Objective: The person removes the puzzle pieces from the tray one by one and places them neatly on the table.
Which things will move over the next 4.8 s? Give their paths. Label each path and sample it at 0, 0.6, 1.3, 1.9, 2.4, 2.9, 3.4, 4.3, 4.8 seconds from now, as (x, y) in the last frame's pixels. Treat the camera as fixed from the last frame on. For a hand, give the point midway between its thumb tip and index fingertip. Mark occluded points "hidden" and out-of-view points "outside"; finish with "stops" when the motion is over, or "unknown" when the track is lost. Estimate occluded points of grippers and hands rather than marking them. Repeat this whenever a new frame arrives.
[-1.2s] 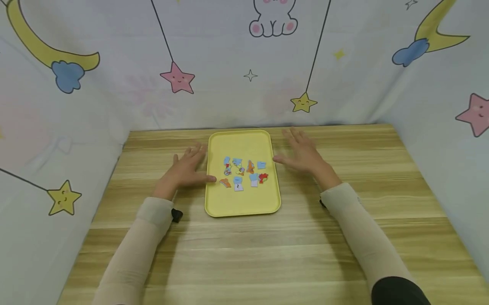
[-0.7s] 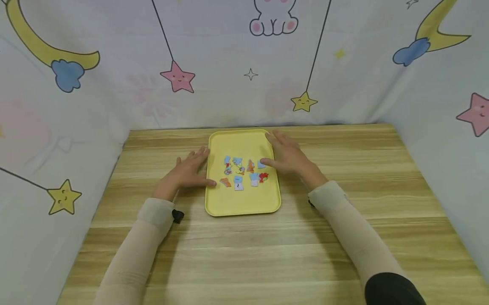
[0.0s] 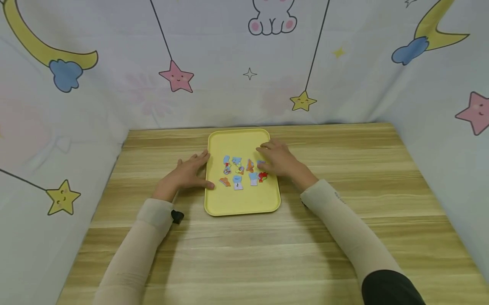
light blue puzzle piece: (261, 164) (260, 163) (265, 159) (264, 159) (263, 157) (269, 154) (279, 152) (295, 152) (301, 154)
right hand: (253, 156) (253, 165) (259, 160) (258, 160) (257, 158) (262, 154) (272, 152) (288, 152) (293, 154)

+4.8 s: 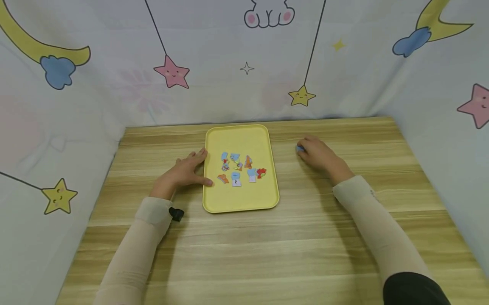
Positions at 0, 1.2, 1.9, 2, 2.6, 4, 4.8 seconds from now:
red patterned puzzle piece: (261, 173) (261, 173) (261, 173) (261, 173) (261, 172) (264, 163) (277, 157)
right hand: (292, 150) (278, 152) (261, 162) (259, 164) (253, 173) (257, 166) (269, 161)

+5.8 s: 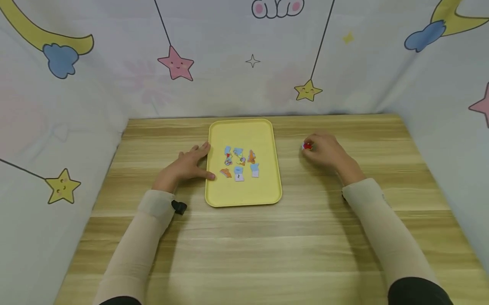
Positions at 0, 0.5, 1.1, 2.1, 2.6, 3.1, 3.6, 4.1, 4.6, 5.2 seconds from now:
red patterned puzzle piece: (307, 146) (314, 146) (319, 145) stops
right hand: (299, 148) (306, 147) (309, 147) (294, 147) (278, 151) (268, 154) (260, 159) (254, 163) (249, 169) (247, 171)

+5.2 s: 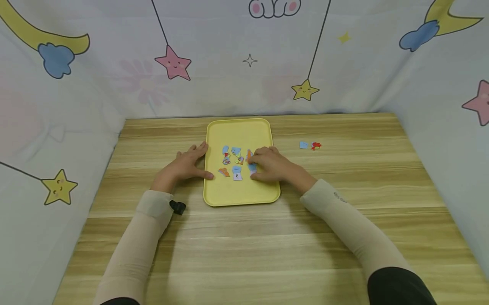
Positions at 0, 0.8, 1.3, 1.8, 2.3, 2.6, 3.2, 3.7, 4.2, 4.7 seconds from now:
blue and white puzzle piece: (253, 169) (255, 168) (260, 163) (269, 157) (281, 151) (291, 148) (300, 145) (309, 144) (316, 144) (323, 144)
right hand: (246, 170) (247, 169) (253, 163) (263, 158) (275, 152) (283, 148) (292, 145) (301, 145) (307, 144) (315, 144)

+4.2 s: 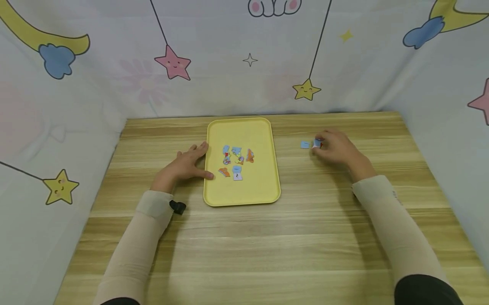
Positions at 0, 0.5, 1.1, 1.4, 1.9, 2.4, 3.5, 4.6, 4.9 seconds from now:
blue and white puzzle piece: (317, 144) (325, 144) (328, 145) stops
right hand: (308, 144) (316, 144) (319, 145) (317, 144) (306, 141) (291, 140) (271, 143) (253, 148) (248, 151)

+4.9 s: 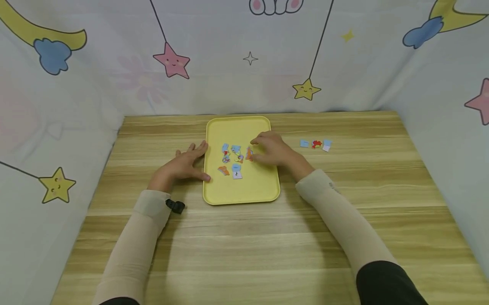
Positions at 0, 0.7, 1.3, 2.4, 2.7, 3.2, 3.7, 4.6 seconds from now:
orange patterned puzzle piece: (249, 154) (249, 154) (251, 154) (252, 156) (254, 156) (256, 153) (262, 151) (277, 147)
right hand: (248, 150) (243, 153) (243, 155) (245, 158) (247, 157) (250, 155) (254, 152) (270, 148)

